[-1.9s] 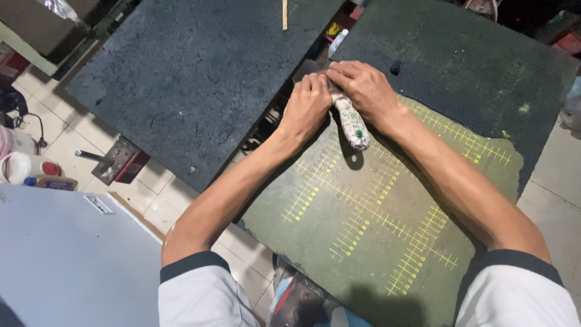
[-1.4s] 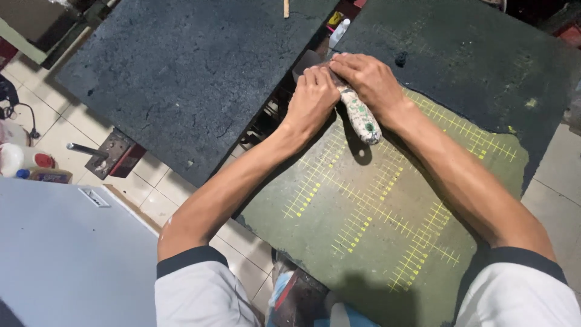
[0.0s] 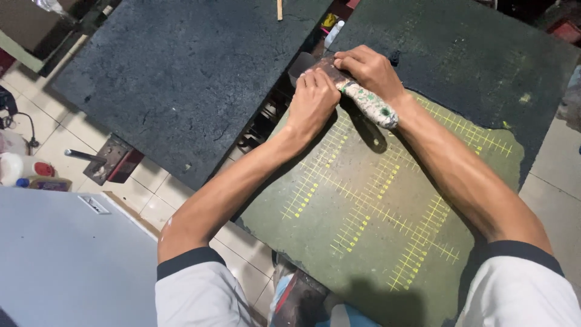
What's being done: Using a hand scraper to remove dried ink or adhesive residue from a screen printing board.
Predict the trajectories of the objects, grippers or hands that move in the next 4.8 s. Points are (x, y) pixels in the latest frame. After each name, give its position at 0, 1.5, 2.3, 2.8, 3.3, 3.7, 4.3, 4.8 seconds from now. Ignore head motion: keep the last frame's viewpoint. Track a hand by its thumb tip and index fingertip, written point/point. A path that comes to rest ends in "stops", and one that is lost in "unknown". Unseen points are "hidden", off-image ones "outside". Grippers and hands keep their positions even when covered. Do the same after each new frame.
metal scraper with paint-speckled white handle: (355, 93) (360, 91) (360, 89) (363, 86) (360, 80) stops
left hand: (317, 81)/(317, 68) (321, 83)/(320, 86) (323, 84)/(319, 83) (324, 83)/(322, 86) (321, 79)/(321, 77) stops

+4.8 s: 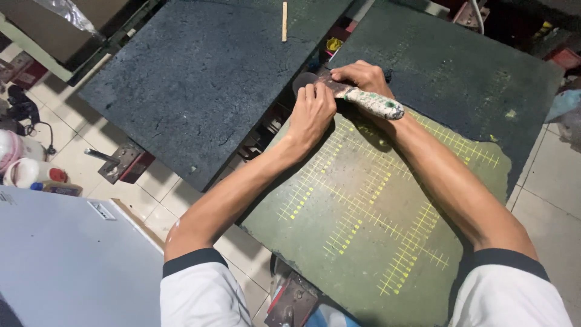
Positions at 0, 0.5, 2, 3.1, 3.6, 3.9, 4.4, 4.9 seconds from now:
left hand: (320, 95)/(320, 95) (318, 94)/(318, 97) (318, 102)/(316, 97) (318, 100)/(319, 98) (318, 95)/(319, 96) (313, 100)/(315, 96) stops

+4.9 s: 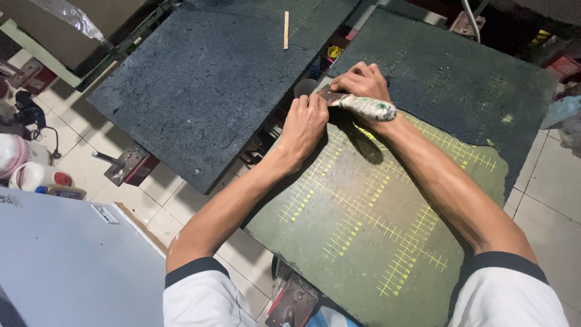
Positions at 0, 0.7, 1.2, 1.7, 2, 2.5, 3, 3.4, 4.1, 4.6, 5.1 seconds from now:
metal scraper with paint-speckled white handle: (351, 103) (352, 103) (349, 104) (362, 94) (389, 75) (379, 83) stops
left hand: (315, 109)/(317, 106) (318, 104)/(319, 104) (316, 103)/(317, 102) (301, 86)/(301, 82) (319, 98)/(307, 101) (311, 86)/(305, 94) (302, 85)/(306, 91) (307, 79)/(309, 86) (313, 59)/(309, 68) (312, 81)/(309, 89) (320, 72)/(313, 80)
right hand: (332, 90)/(335, 89) (331, 92)/(335, 85) (329, 92)/(333, 84) (340, 86)/(340, 76) (363, 69)/(359, 62) (347, 67)/(347, 65) (344, 68)/(346, 68) (345, 71)/(346, 68) stops

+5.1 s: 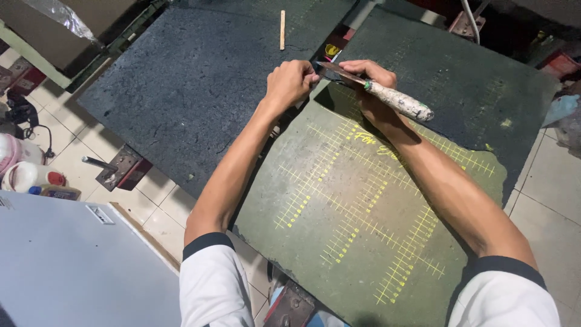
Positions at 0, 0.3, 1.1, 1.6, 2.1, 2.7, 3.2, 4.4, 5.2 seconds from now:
metal scraper with paint-speckled white handle: (375, 88) (375, 88) (377, 89) (377, 90) (377, 89) (380, 88) (379, 88) (384, 89) (389, 87)
left hand: (317, 74)/(310, 81) (325, 75)/(315, 79) (316, 73)/(313, 78) (315, 76)/(312, 81) (321, 69)/(314, 76) (329, 68)/(323, 55) (333, 62)/(330, 56) (324, 46)/(336, 43) (336, 69)/(354, 46)
right hand: (346, 77)/(344, 71) (347, 80)/(344, 72) (345, 79)/(347, 71) (349, 82)/(346, 72) (350, 80)/(346, 70) (354, 74)/(351, 64) (351, 72)/(350, 65) (355, 69)/(352, 66) (361, 63)/(361, 63)

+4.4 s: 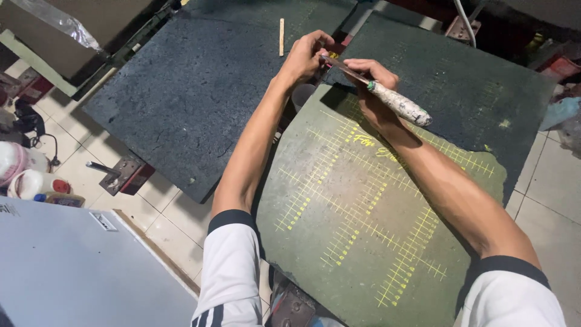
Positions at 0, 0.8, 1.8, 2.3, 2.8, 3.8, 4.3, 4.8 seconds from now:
metal scraper with paint-speckled white handle: (378, 89) (384, 87) (421, 83) (450, 81) (482, 79) (412, 179) (461, 195) (460, 191)
left hand: (320, 50)/(332, 47) (333, 72)/(349, 49) (340, 93)/(363, 73) (350, 97)/(355, 80) (366, 147)/(371, 142) (416, 150)/(426, 147) (448, 165)/(454, 159) (444, 161)/(454, 153)
right hand: (349, 70)/(347, 67) (355, 64)/(355, 64) (390, 53)/(387, 46) unknown

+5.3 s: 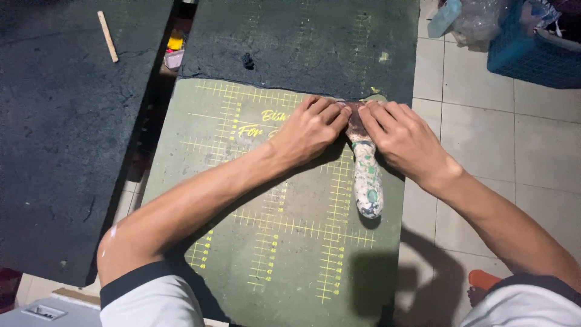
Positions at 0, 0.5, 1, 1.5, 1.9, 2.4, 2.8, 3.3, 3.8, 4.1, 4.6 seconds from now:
metal scraper with paint-speckled white handle: (364, 154) (369, 144) (364, 150) (367, 145) (368, 150) (364, 149) (368, 143) (372, 133) (369, 147) stops
left hand: (338, 120)/(346, 110) (339, 114)/(347, 106) (337, 118)/(345, 109) (336, 112)/(346, 104) (335, 117)/(346, 107) (335, 117)/(345, 107) (336, 109)/(345, 103) (339, 92)/(349, 88) (337, 114)/(346, 106) stops
right hand: (372, 120)/(365, 109) (370, 115)/(363, 106) (370, 118)/(363, 110) (370, 113)/(362, 104) (373, 115)/(363, 105) (368, 117)/(363, 108) (368, 110)/(362, 102) (365, 99)/(364, 88) (368, 115)/(363, 105) (372, 115)/(364, 106) (369, 109)/(363, 104)

